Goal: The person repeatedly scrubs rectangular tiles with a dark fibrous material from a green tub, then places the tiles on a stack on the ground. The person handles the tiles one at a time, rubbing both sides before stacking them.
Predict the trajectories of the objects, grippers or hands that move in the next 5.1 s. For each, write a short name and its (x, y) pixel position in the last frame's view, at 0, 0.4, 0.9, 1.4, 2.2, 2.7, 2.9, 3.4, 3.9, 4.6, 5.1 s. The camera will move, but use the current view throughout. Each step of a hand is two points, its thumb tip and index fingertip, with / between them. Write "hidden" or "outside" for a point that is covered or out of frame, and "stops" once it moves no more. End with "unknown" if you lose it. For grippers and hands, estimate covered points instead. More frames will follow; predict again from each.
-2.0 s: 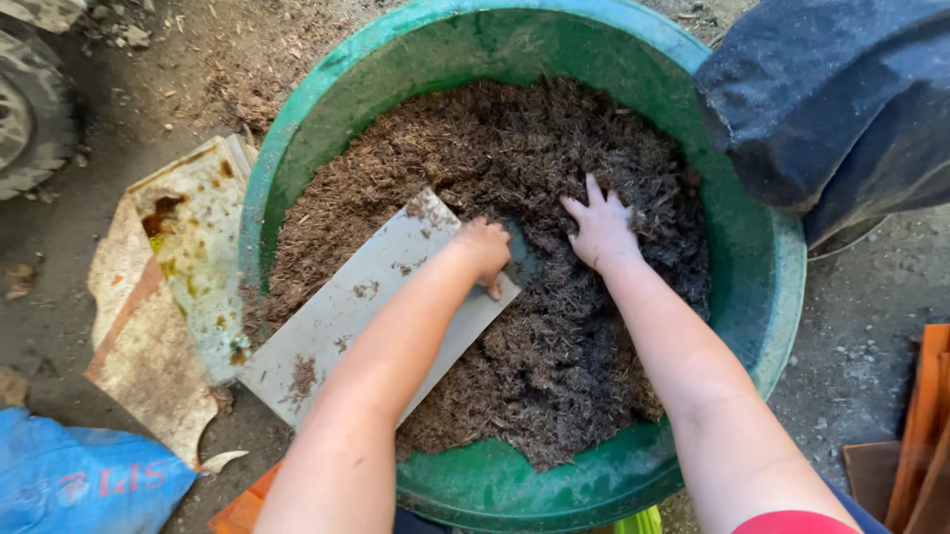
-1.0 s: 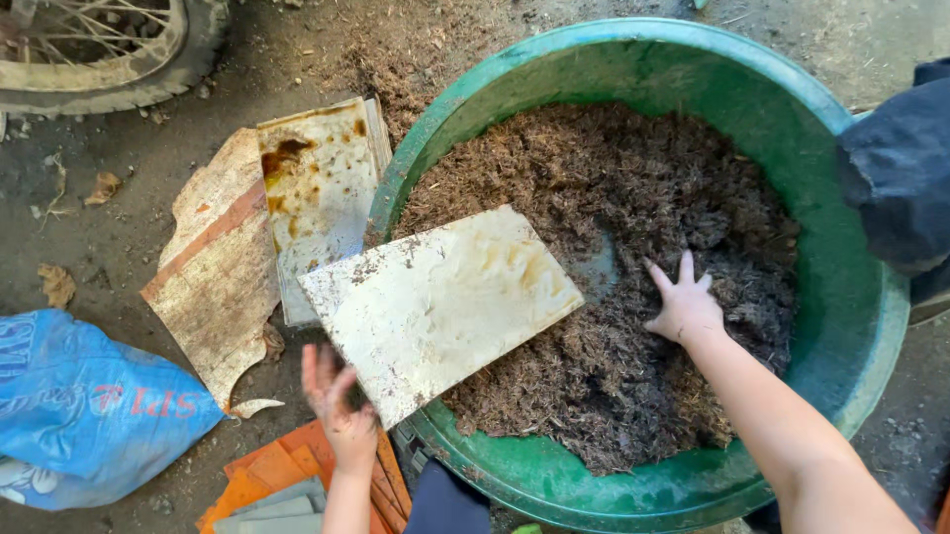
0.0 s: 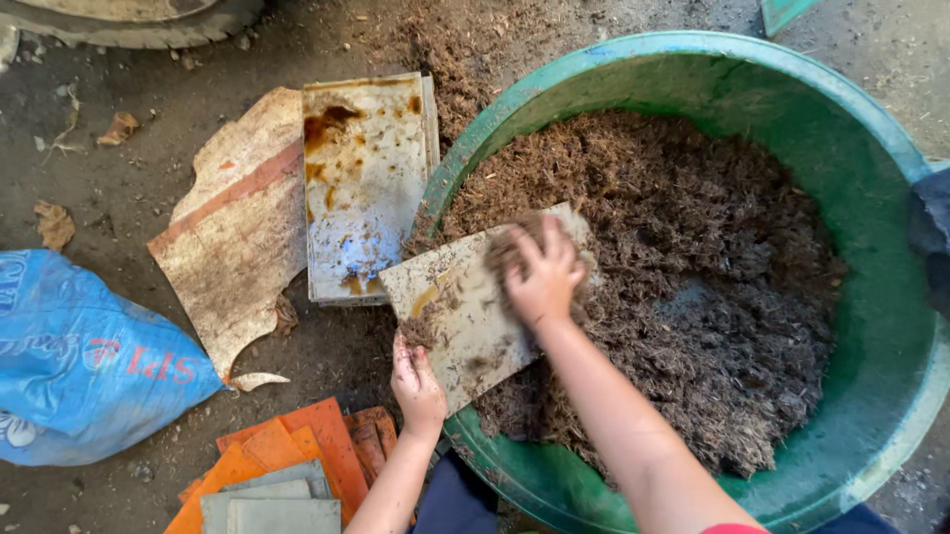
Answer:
pale grey rectangular tile: (482, 309) (482, 305) (480, 306) (472, 307) (497, 300) (502, 303) (504, 303) (504, 301) (508, 305) (539, 281) (520, 279)
handful of dark brown fibre: (522, 255) (546, 274) (573, 205) (549, 210) (576, 321) (458, 245) (433, 296) (414, 284) (426, 300) (575, 330) (563, 256)
left hand: (420, 348)/(403, 330) (422, 350)/(403, 330) (415, 353)/(397, 334) (409, 351)/(387, 334) (413, 342)/(393, 324) (414, 350)/(404, 330) (416, 347)/(403, 325) (419, 344)/(404, 322) (415, 346)/(403, 327) (429, 346)/(424, 330) (436, 346)/(418, 334)
right hand: (516, 266)/(514, 232) (528, 267)/(525, 261) (555, 201)/(563, 200) (533, 215)/(534, 211) (560, 317)/(566, 312) (454, 244)/(462, 231) (432, 302)/(436, 285) (410, 311)/(411, 294) (417, 317)/(420, 301) (560, 331)/(577, 316) (553, 255)/(556, 237)

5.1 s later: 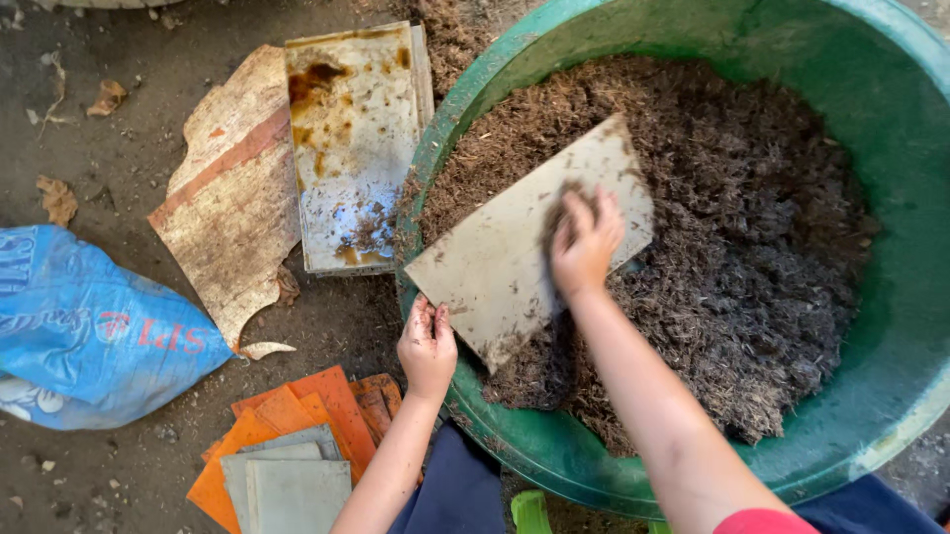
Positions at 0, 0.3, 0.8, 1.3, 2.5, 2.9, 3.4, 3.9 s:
pale grey rectangular tile: (528, 240) (484, 268) (487, 256) (487, 255) (466, 270) (419, 277) (418, 289) (460, 253)
handful of dark brown fibre: (574, 215) (573, 224) (570, 241) (471, 307) (445, 271) (579, 207) (510, 194) hidden
left hand: (443, 311)/(425, 298) (383, 296)/(366, 278) (396, 286)/(386, 268) (383, 287)/(382, 258) (393, 301)/(360, 273) (339, 314)/(299, 284) (340, 320)/(309, 301) (365, 285)/(353, 275)
right hand: (564, 215)/(566, 195) (642, 220)/(676, 164) (559, 253)/(570, 211) (467, 332)/(462, 300) (438, 302)/(453, 258) (558, 233)/(585, 206) (489, 197)/(501, 156) (602, 240)/(588, 195)

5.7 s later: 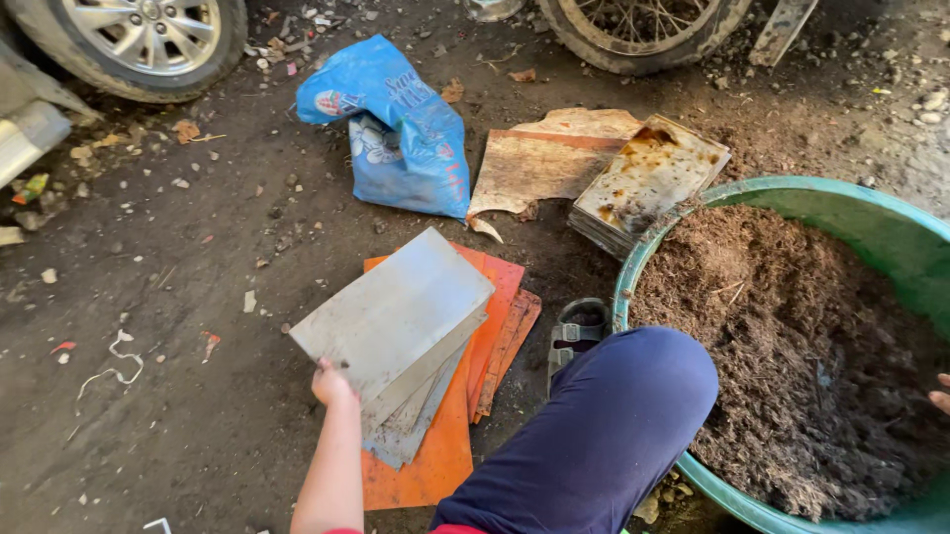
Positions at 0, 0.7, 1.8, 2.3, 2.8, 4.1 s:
pale grey rectangular tile: (393, 311) (424, 309) stops
brown-stained rectangular tile: (650, 178) (650, 178) (650, 178) (650, 178) (650, 178) (653, 135)
left hand: (317, 344)/(325, 347) (593, 238)/(584, 227) (554, 215)/(556, 209) (557, 222)/(553, 223) (555, 213)/(555, 229) (526, 140)/(521, 150)

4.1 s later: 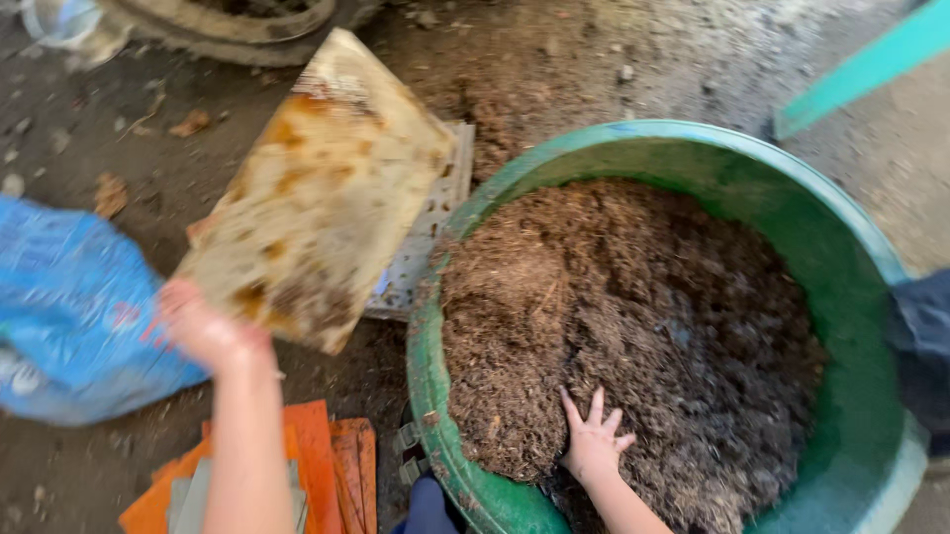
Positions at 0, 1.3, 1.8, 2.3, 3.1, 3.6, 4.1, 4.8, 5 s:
brown-stained rectangular tile: (319, 193) (496, 312) (491, 314) stops
handful of dark brown fibre: hidden (490, 353) (566, 275) (482, 275) (459, 335) (621, 303) (533, 265) (461, 313) (561, 313)
left hand: (174, 269)/(180, 283) (397, 317)/(387, 302) (397, 318)/(387, 301) (399, 310)/(390, 295) (393, 308)/(385, 293) (391, 311)/(383, 295) (389, 318)/(382, 297) stops
right hand: (576, 453)/(563, 390) (469, 389)/(495, 323) (546, 286)/(573, 261) (488, 298)/(488, 258) (487, 335)/(486, 308) (609, 308)/(612, 279) (510, 268)/(529, 239) (443, 328)/(449, 294) (531, 316)/(531, 294)

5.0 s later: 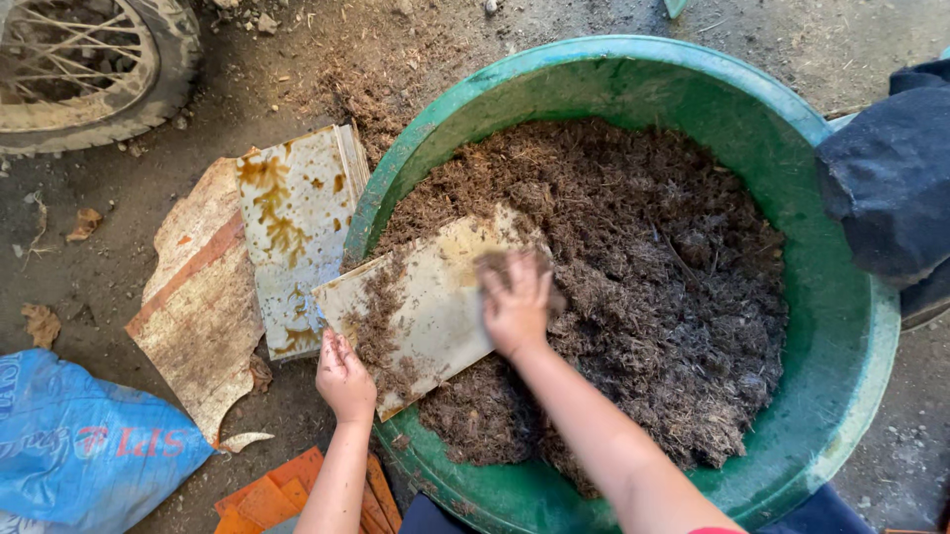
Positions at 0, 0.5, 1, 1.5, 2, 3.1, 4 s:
brown-stained rectangular tile: (433, 307) (450, 304) (459, 297) (459, 300) (456, 302) (457, 302) (448, 306)
handful of dark brown fibre: (512, 277) (471, 234) (381, 283) (365, 300) (445, 259) (434, 303) (493, 337)
left hand: (340, 344)/(328, 329) (350, 338)/(338, 324) (356, 333)/(348, 320) (357, 336)/(353, 317) (356, 333)/(345, 310) (357, 337)/(349, 321) (347, 341)/(333, 324)
right hand: (484, 292)/(477, 269) (459, 247)/(468, 219) (376, 297)/(383, 251) (363, 322)/(342, 296) (429, 265)/(433, 232) (415, 334)/(415, 329) (471, 339)/(475, 347)

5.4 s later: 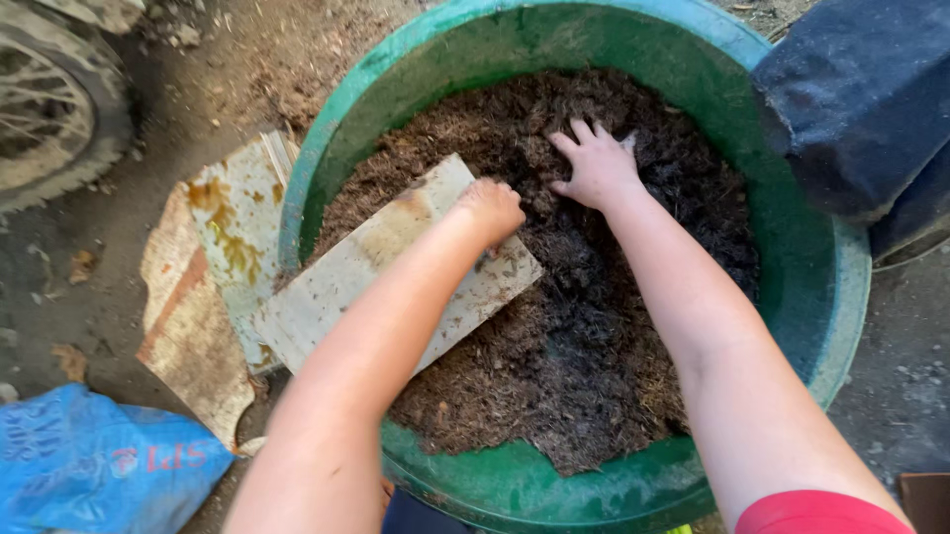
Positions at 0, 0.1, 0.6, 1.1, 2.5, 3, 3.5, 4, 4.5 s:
brown-stained rectangular tile: (398, 285) (407, 273) (368, 280) (429, 312) (442, 307) stops
handful of dark brown fibre: hidden hidden hidden (594, 145) (434, 283) (586, 201) (451, 334) (599, 232) hidden
left hand: (488, 248)/(495, 225) (474, 229)/(477, 209) (244, 297)/(284, 288) (310, 400)/(285, 375) (369, 351)/(334, 330) (370, 356)/(336, 335) (377, 348)/(343, 326) stops
right hand: (552, 191)/(554, 135) (559, 197)/(553, 138) (557, 208)/(543, 137) (569, 204)/(566, 149) (443, 297)/(441, 279) (577, 229)/(561, 197) (459, 347)/(456, 314) (557, 256)/(579, 222) (424, 286)/(394, 275)

